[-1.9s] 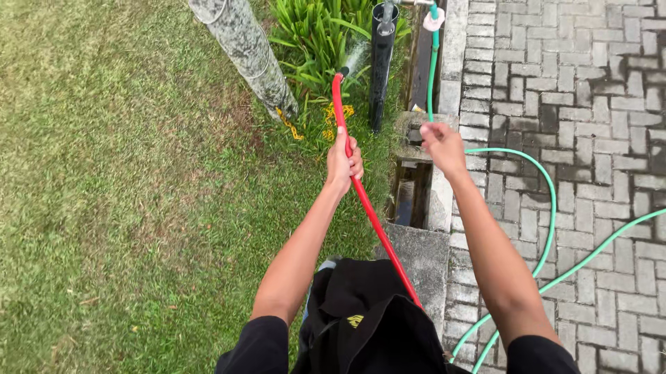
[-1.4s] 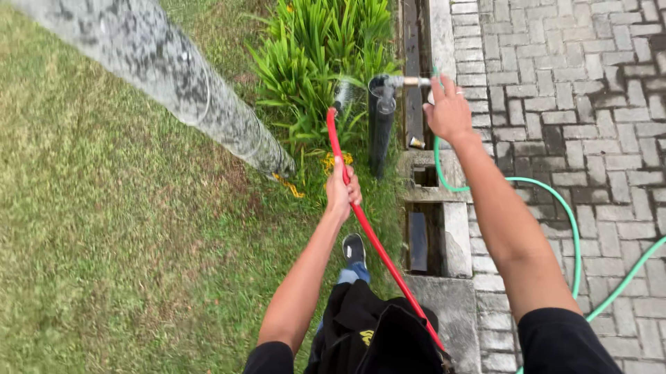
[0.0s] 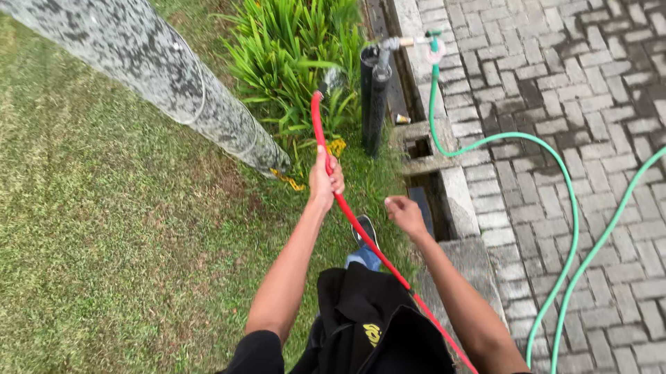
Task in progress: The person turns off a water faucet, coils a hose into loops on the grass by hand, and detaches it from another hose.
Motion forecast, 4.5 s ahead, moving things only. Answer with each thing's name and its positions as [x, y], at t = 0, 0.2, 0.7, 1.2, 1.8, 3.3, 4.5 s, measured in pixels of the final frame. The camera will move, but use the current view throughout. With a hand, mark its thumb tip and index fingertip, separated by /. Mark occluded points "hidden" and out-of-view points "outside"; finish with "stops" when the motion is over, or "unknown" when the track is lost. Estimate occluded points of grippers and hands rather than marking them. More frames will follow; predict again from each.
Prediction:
red hose with black tape bands: [349, 213] [340, 216] [344, 217] [340, 218] [354, 240] [394, 275] [389, 257]
left hand: [317, 147]/[331, 167] [303, 147]/[318, 167] [311, 131]/[320, 154] [313, 130]/[312, 147] [339, 172]/[337, 163] [393, 277]/[388, 274] [384, 254]/[379, 249]
right hand: [388, 201]/[389, 199] [383, 225]/[380, 230] [394, 236]/[377, 241] [411, 243]/[409, 247] [432, 264]/[430, 267] [364, 278]/[361, 278] [342, 232]/[345, 231]

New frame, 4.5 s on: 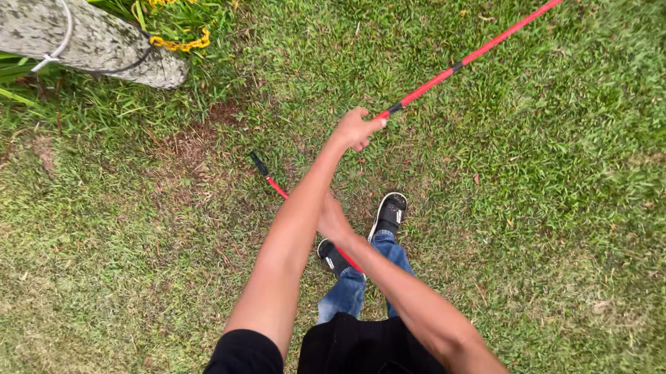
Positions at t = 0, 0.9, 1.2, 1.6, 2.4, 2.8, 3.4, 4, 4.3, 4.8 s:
red hose with black tape bands: [387, 113] [227, 164] [203, 169] [214, 149] [222, 191] [219, 218] [216, 221] [242, 265] [252, 241] [231, 245]
left hand: [380, 124]/[364, 117] [216, 177]/[208, 174] [176, 196]/[164, 193] [285, 197]/[288, 200] [230, 184]/[248, 186] [181, 211]/[198, 211] [255, 230]/[235, 216] [292, 274]/[287, 272] [263, 248]/[272, 261] [233, 271]/[234, 268]
right hand: [307, 205]/[309, 190] [364, 109]/[356, 75] [323, 112]/[330, 98] [239, 163]/[257, 160] [343, 154]/[355, 130] [341, 146]/[337, 113] [361, 191]/[373, 177] [299, 286]/[280, 278] [368, 187]/[369, 176] [263, 172]/[264, 161]

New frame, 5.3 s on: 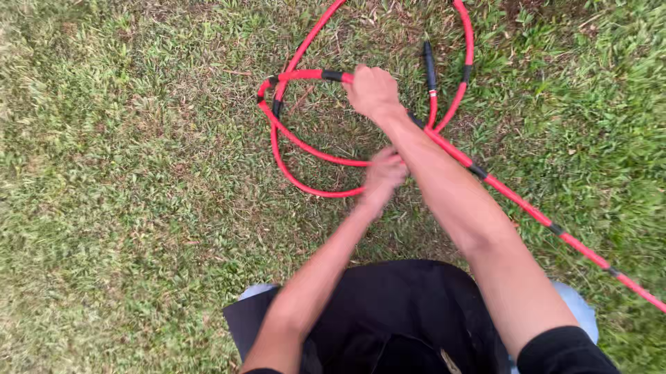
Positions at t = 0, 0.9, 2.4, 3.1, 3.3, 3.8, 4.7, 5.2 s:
red hose with black tape bands: [331, 75] [385, 26] [367, 189] [441, 133] [421, 151] [390, 206] [337, 112] [329, 105]
left hand: [403, 170]/[403, 155] [402, 25]/[406, 33] [477, 159]/[477, 159] [452, 136]/[457, 144] [438, 170]/[409, 155] [490, 192]/[502, 200] [307, 102]/[304, 108] [294, 93]/[295, 105]
right hand: [345, 84]/[358, 79] [602, 241]/[614, 246] [451, 119]/[455, 121] [590, 243]/[617, 255] [587, 237]/[609, 250] [576, 140]/[610, 151] [351, 131]/[357, 120] [516, 197]/[537, 209]

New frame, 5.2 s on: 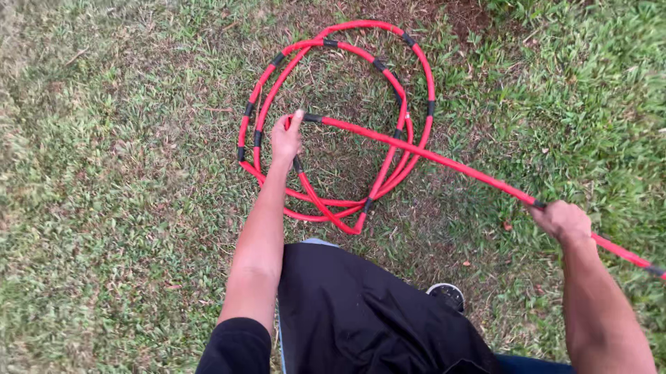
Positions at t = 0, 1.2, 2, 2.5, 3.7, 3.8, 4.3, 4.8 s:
red hose with black tape bands: [333, 123] [341, 74] [387, 82] [401, 91] [409, 147] [414, 146] [424, 136] [322, 179]
left hand: [299, 112]/[300, 124] [439, 149]/[433, 138] [406, 87]/[413, 94] [516, 221]/[513, 211] [450, 180]/[453, 191] [447, 194]/[447, 203] [455, 210]/[457, 211] [337, 200]/[344, 200]
right hand: [524, 206]/[547, 217] [361, 89]/[371, 72] [566, 207]/[587, 232] [466, 122]/[464, 150] [603, 277]/[624, 302] [618, 260]/[644, 291] [552, 159]/[579, 190] [312, 144]/[325, 147]

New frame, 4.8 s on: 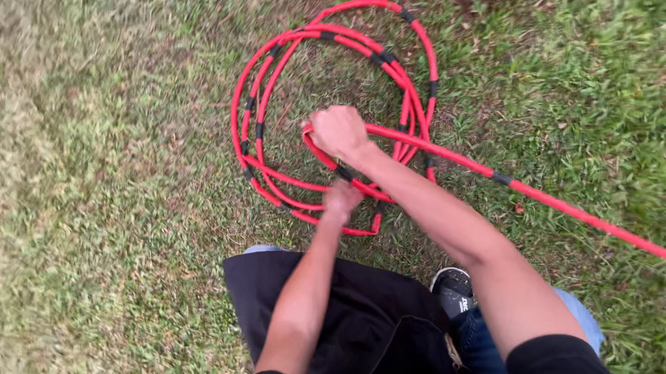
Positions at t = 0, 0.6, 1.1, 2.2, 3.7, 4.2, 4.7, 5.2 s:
red hose with black tape bands: [325, 159] [325, 112] [335, 118] [332, 59] [408, 64] [400, 76] [395, 85] [403, 79]
left hand: [344, 178]/[350, 178] [326, 119]/[332, 129] [309, 120]/[309, 123] [429, 126]/[421, 111] [475, 140]/[478, 137] [434, 112]/[439, 121] [434, 119]/[421, 118] [444, 138]/[445, 128]
right hand: [309, 126]/[322, 128] [342, 124]/[333, 94] [518, 180]/[533, 188] [340, 62]/[350, 44] [430, 57]/[424, 78] [491, 138]/[495, 152] [519, 186]/[552, 211] [499, 168]/[527, 181]

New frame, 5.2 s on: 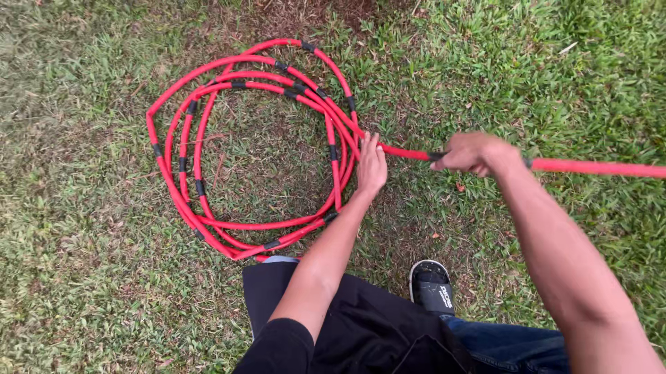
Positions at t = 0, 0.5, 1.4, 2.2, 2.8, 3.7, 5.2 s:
red hose with black tape bands: [317, 106] [325, 128] [302, 149] [307, 148] [236, 188] [236, 150] [204, 151]
left hand: [378, 147]/[376, 136] [401, 196]/[400, 185] [383, 167]/[389, 171] [412, 225]/[401, 219] [242, 244]/[256, 249] [173, 166]/[169, 168] [205, 191]/[190, 194]
right hand: [433, 166]/[461, 171] [380, 146]/[384, 160] [491, 168]/[500, 188] [380, 143]/[410, 143] [168, 217]/[177, 203] [373, 174]/[390, 166] [240, 132]/[232, 105]

